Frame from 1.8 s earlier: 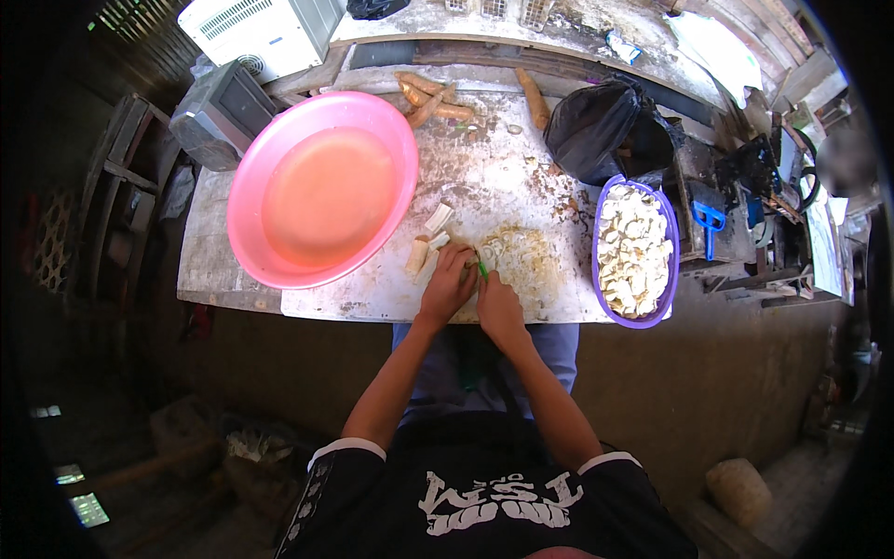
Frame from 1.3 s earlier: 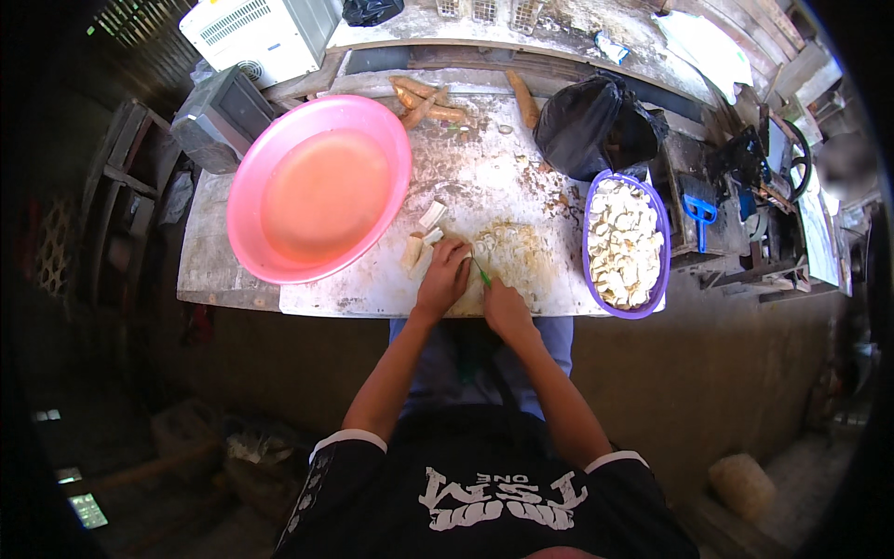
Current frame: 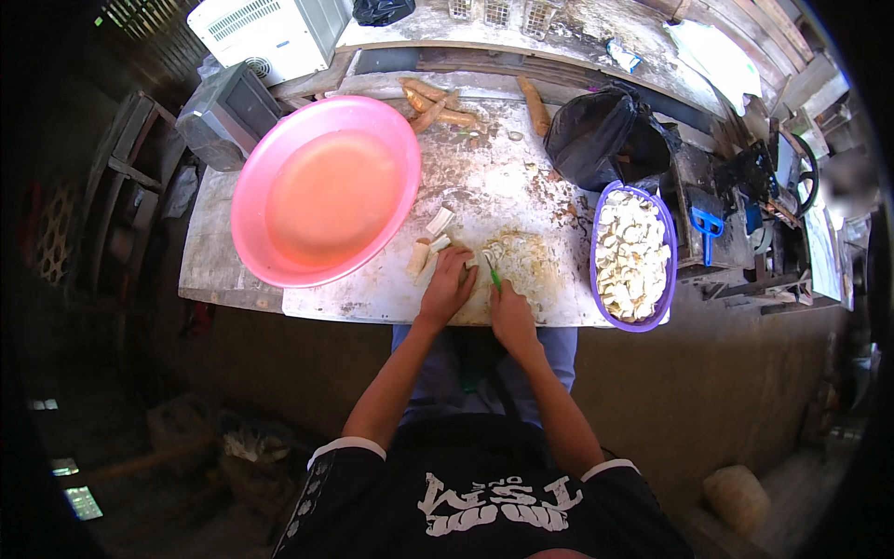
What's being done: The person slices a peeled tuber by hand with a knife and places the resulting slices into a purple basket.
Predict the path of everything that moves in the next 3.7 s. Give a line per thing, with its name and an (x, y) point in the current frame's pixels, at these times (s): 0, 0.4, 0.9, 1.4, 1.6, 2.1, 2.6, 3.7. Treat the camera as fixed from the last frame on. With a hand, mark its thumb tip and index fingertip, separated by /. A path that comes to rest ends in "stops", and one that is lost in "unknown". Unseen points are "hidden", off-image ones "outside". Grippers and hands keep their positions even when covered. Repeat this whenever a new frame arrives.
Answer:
green-handled knife: (494, 275) (493, 272) (510, 252) (519, 274) stops
peeled white tuber piece: (472, 261) (473, 260) (465, 260) (492, 221) (503, 230) (513, 250) (509, 253) (519, 258)
left hand: (475, 275)/(472, 259) (473, 277)/(471, 258) (469, 278)/(466, 254) (494, 248)/(479, 201) (501, 255)/(501, 220) (508, 271)/(515, 232) (503, 272)/(510, 239) (509, 276)/(516, 247)
right hand: (494, 292)/(499, 300) (487, 285)/(495, 291) (510, 275)/(522, 256) (505, 232)/(498, 229) (513, 245)/(512, 237) (524, 267)/(519, 259) stops

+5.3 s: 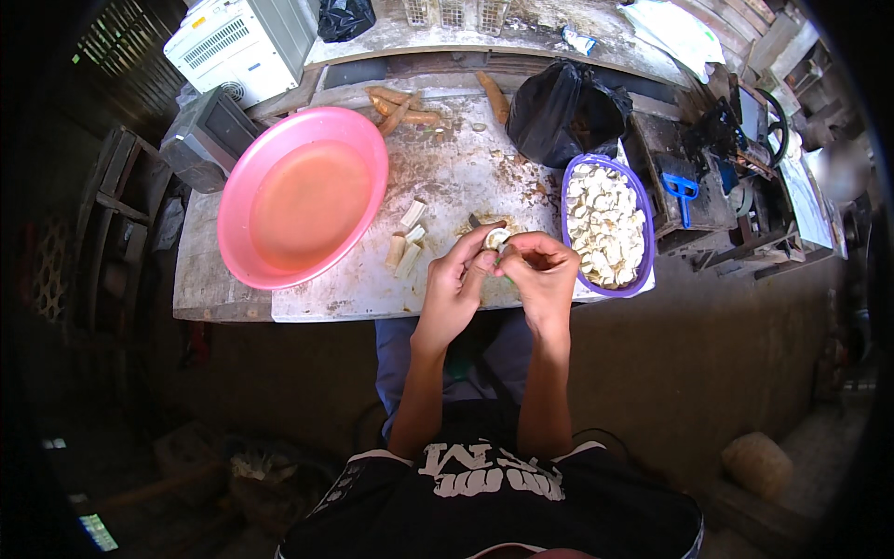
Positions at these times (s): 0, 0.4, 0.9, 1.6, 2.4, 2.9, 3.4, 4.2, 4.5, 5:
green-handled knife: (487, 240) (487, 240) (487, 240) (487, 240) (487, 240) (487, 240) (493, 243) (497, 232) (479, 238) (473, 257)
peeled white tuber piece: (496, 239) (490, 234) (485, 237) (453, 233) (445, 228) (445, 230) (441, 244) (459, 262) (453, 246) hidden
left hand: (493, 255)/(496, 229) (485, 249)/(487, 227) (481, 254)/(484, 231) (455, 237)/(453, 223) (441, 232)/(450, 218) (447, 237)/(442, 221) (442, 252)/(436, 244) (466, 275)/(456, 265) (461, 257)/(452, 244) (459, 263)/(457, 251)
right hand: (502, 255)/(505, 252) (498, 263)/(502, 253) (498, 270)/(501, 256) (507, 262)/(513, 259) (489, 274)/(496, 262) (501, 252)/(502, 241) (498, 274)/(505, 245) (500, 260)/(510, 238) (482, 265)/(489, 241) (478, 283)/(483, 265)

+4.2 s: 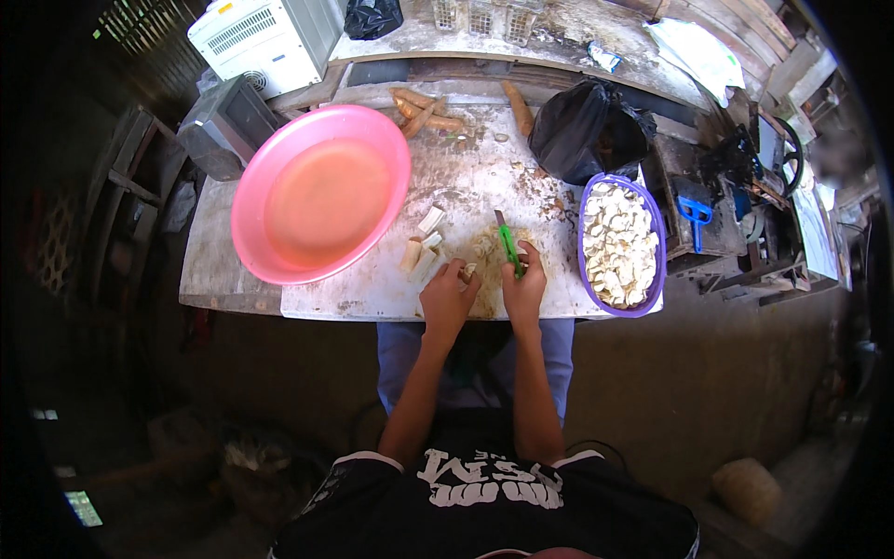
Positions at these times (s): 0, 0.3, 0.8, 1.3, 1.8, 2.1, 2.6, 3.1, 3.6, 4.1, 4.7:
green-handled knife: (508, 243) (489, 248) (481, 266) (477, 274) (475, 273) (489, 284) (476, 277) (475, 270) (490, 278) (476, 275) (477, 270)
left hand: (473, 284)/(464, 273) (470, 266)/(462, 251) (467, 271)/(466, 259) stops
right hand: (509, 271)/(520, 250) (490, 275)/(500, 251) (486, 293)/(492, 275) (480, 303)/(486, 291) (482, 299)/(485, 293) (493, 310)/(497, 300) (479, 302)/(485, 297) (481, 297)/(484, 291) (493, 304)/(499, 299) (480, 299)/(487, 295) (483, 294)/(486, 290)

